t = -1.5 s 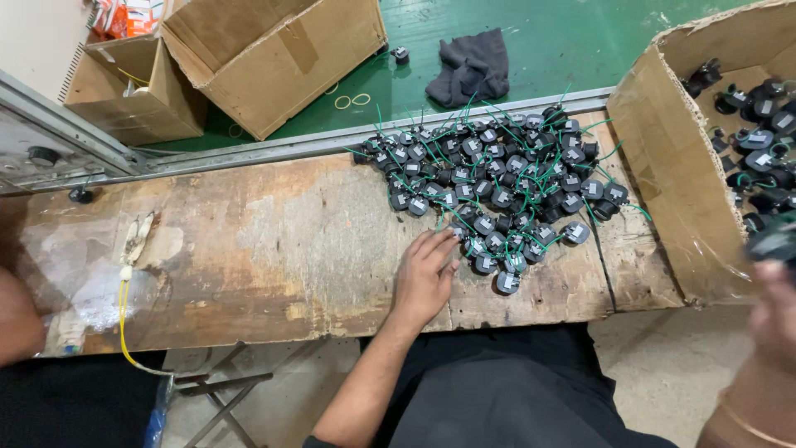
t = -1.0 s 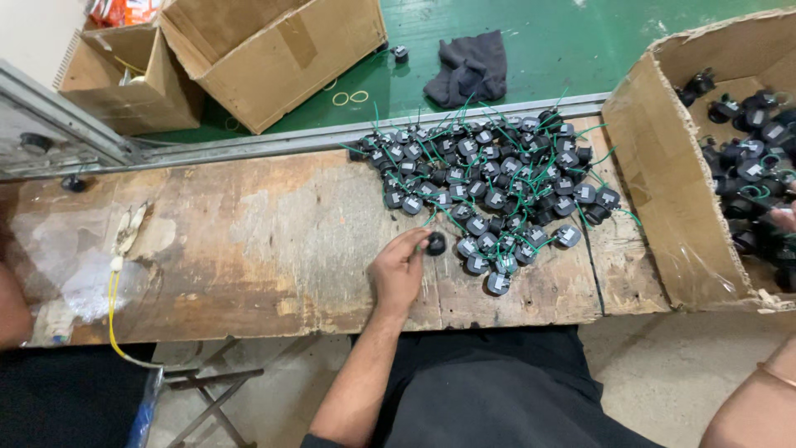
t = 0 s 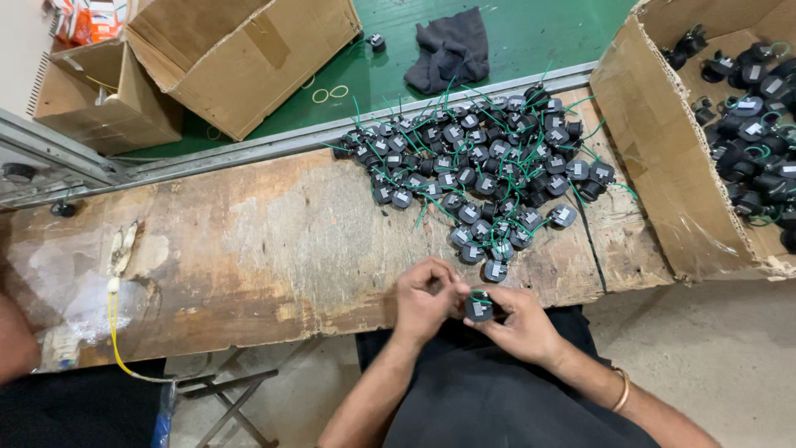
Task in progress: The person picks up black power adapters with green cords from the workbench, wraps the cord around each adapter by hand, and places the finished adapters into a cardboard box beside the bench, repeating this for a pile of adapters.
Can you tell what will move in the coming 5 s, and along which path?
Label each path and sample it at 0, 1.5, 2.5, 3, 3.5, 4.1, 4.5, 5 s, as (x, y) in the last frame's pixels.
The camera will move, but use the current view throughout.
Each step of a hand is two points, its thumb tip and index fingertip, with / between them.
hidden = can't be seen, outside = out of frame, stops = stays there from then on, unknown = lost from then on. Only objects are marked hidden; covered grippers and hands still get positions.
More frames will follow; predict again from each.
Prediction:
black adapter with green cord: (479, 306) (478, 322) (477, 330) (486, 333) (488, 302) (489, 322) (510, 335) (495, 325)
black adapter with green cord: (470, 253) (470, 253) (470, 253) (472, 252) (428, 296) (468, 325) (484, 337) (477, 319)
left hand: (463, 278)/(450, 284) (455, 290)/(446, 290) (336, 403)/(315, 399) (476, 259)/(466, 221) (423, 287)/(425, 278) (461, 309)/(446, 304) (479, 246)/(479, 234) (476, 292)/(483, 286)
right hand: (470, 323)/(468, 302) (465, 336)/(467, 312) (463, 342)/(464, 323) (473, 343)/(461, 321) (468, 329)/(467, 291) (461, 347)/(462, 313) (480, 359)/(492, 336) (464, 333)/(466, 304)

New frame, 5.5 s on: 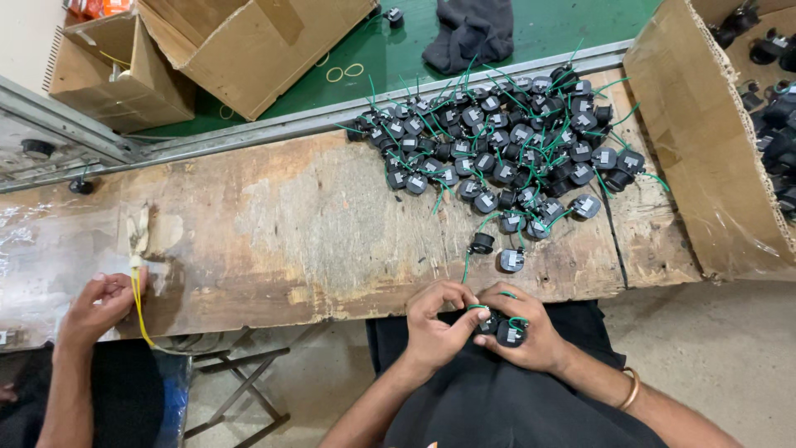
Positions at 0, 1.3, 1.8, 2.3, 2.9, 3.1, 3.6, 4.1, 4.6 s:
black adapter with green cord: (511, 332) (533, 319) (541, 319) (532, 314) (535, 310) (537, 310) (550, 302) (555, 291) (530, 306)
black adapter with green cord: (488, 321) (507, 307) (515, 308) (505, 303) (507, 299) (511, 298) (524, 292) (534, 273) (507, 286)
black adapter with green cord: (481, 243) (481, 243) (481, 243) (481, 243) (481, 243) (481, 243) (481, 243) (434, 255) (484, 298)
left hand: (487, 312)/(465, 306) (313, 296)/(301, 290) (454, 279)/(437, 236) (285, 338)/(262, 328) (393, 240)/(372, 207) (299, 286)/(266, 269) (393, 290)/(392, 265) (395, 254)/(394, 247) (468, 271)/(472, 268)
right hand: (477, 343)/(478, 305) (494, 328)/(496, 294) (503, 326)/(503, 292) (494, 324)/(493, 290) (500, 317)/(496, 287) (502, 319)/(497, 287) (530, 310)/(505, 284) (528, 294)/(523, 261) (498, 308)/(496, 269)

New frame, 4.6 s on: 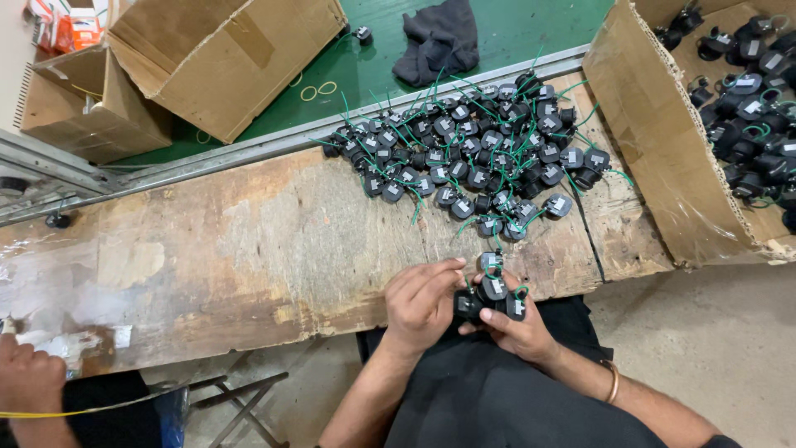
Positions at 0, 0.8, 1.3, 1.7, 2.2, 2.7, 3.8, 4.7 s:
black adapter with green cord: (516, 306) (544, 315) (554, 283) (527, 289) (522, 307) hidden hidden hidden
black adapter with green cord: (493, 289) (522, 305) (541, 265) (512, 270) (506, 286) hidden hidden hidden
black adapter with green cord: (468, 302) (494, 327) (512, 272) (488, 278) (477, 288) hidden hidden hidden
black adapter with green cord: (490, 263) (490, 263) (441, 265) (486, 303) (473, 314) hidden hidden hidden
black adapter with green cord: hidden hidden hidden hidden hidden hidden (329, 187) (442, 294)
left hand: (451, 277)/(455, 274) (467, 266)/(461, 274) (449, 269)/(440, 253) (478, 287)/(474, 272) (467, 296)/(451, 296) (402, 269)/(394, 262) (330, 180)/(330, 163) (443, 282)/(423, 281)
right hand: (485, 311)/(480, 272) (515, 324)/(506, 296) (535, 283)/(525, 250) (501, 294)/(499, 260) (485, 309)/(493, 277) (721, 193)/(739, 172) (466, 296)/(460, 284) (439, 305)/(435, 284)

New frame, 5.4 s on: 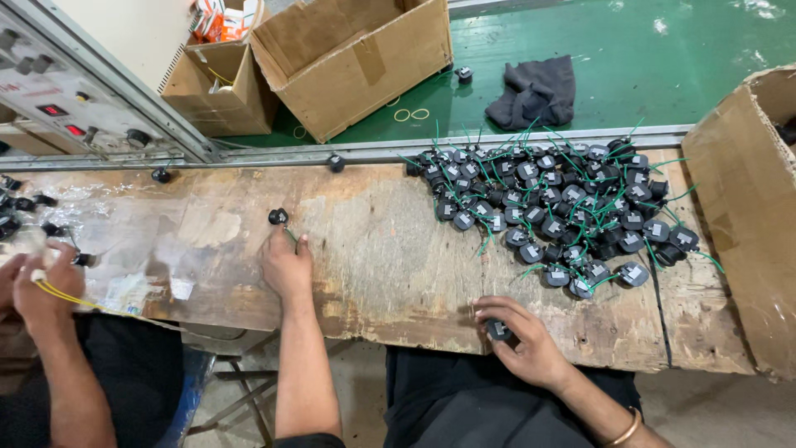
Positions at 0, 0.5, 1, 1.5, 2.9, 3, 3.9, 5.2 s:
black adapter with green cord: (277, 217) (338, 235) (420, 259) (518, 319) hidden hidden hidden hidden
black adapter with green cord: (336, 163) (343, 176) (418, 233) (418, 233) (368, 235) (369, 235) (366, 240) (481, 324)
left hand: (309, 228)/(271, 209) (368, 156)/(347, 136) (422, 270)/(414, 251) (473, 297)/(481, 292) (350, 242)/(336, 225) (350, 242)/(345, 234) (336, 248)/(334, 244) (483, 330)/(467, 319)
right hand: (493, 338)/(481, 317) (488, 332)/(476, 320) (481, 339)/(473, 328) (479, 330)/(482, 287) (478, 330)/(463, 315) (478, 331)/(465, 324) (477, 332)/(468, 329) (481, 340)/(479, 313)

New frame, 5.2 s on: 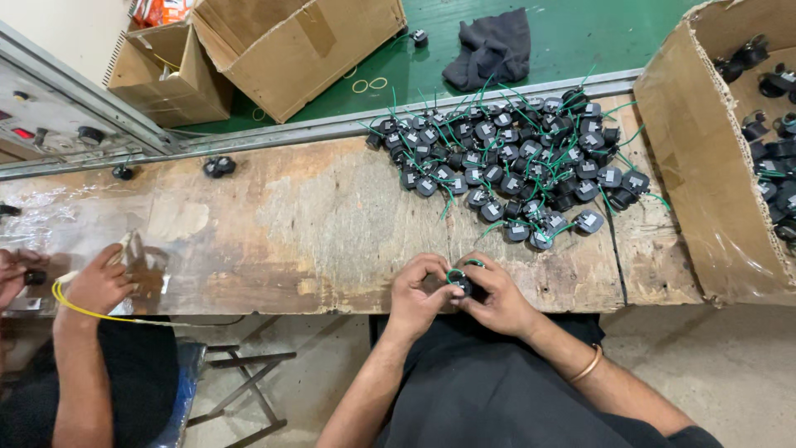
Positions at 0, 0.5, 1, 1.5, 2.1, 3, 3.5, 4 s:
black adapter with green cord: (459, 286) (490, 282) (489, 292) (494, 289) (502, 291) (525, 268) (531, 272) (528, 266)
black adapter with green cord: (425, 185) (425, 185) (416, 189) (472, 282) (477, 283) (505, 254) (513, 257) (512, 248)
black adapter with green cord: (409, 179) (409, 179) (409, 179) (409, 179) (409, 179) (481, 264) (487, 271) (487, 246)
left hand: (459, 291)/(442, 283) (454, 240)/(442, 228) (414, 171)/(410, 159) (474, 261)/(476, 256) (445, 234)/(437, 225) (469, 255)/(469, 247) (451, 195)/(449, 188) (424, 214)/(418, 201)
right hand: (458, 301)/(453, 275) (461, 295)/(474, 277) (455, 299)/(461, 282) (456, 298)/(465, 262) (466, 299)/(467, 271) (494, 269)/(493, 242) (502, 270)/(496, 243) (508, 265)/(501, 233)

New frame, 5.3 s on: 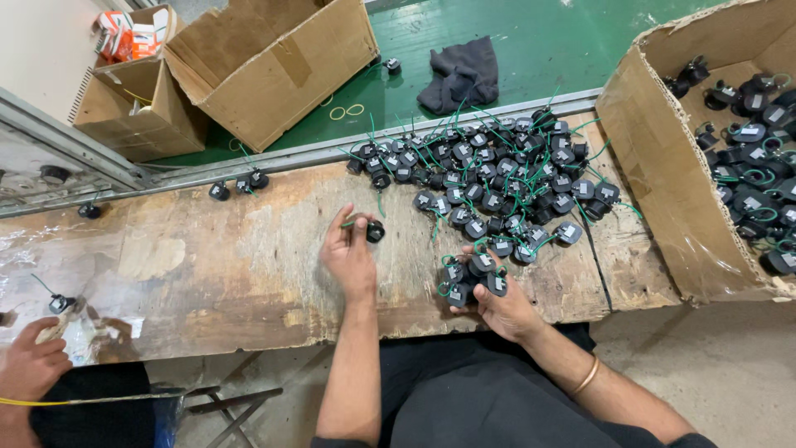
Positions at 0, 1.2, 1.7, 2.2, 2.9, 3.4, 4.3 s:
black adapter with green cord: (496, 284) (534, 308) hidden hidden hidden hidden hidden
black adapter with green cord: (481, 265) (514, 278) hidden hidden hidden hidden hidden
black adapter with green cord: (373, 230) (480, 305) hidden hidden hidden hidden hidden
pile of black adapters with green cords: (493, 174) (493, 174) (493, 174) (493, 174) (430, 203) (432, 200) (437, 206)
left hand: (365, 217)/(354, 203) (426, 290)/(412, 280) (416, 289)/(407, 276) (415, 291)/(406, 278) (413, 285)/(387, 265) (415, 288)/(391, 270) (413, 288)/(383, 268)
right hand: (479, 289)/(468, 249) (496, 320)/(504, 259) outside (570, 256)/(634, 177) (418, 290)/(410, 219) (548, 88)/(548, 76) (529, 236)/(530, 201)

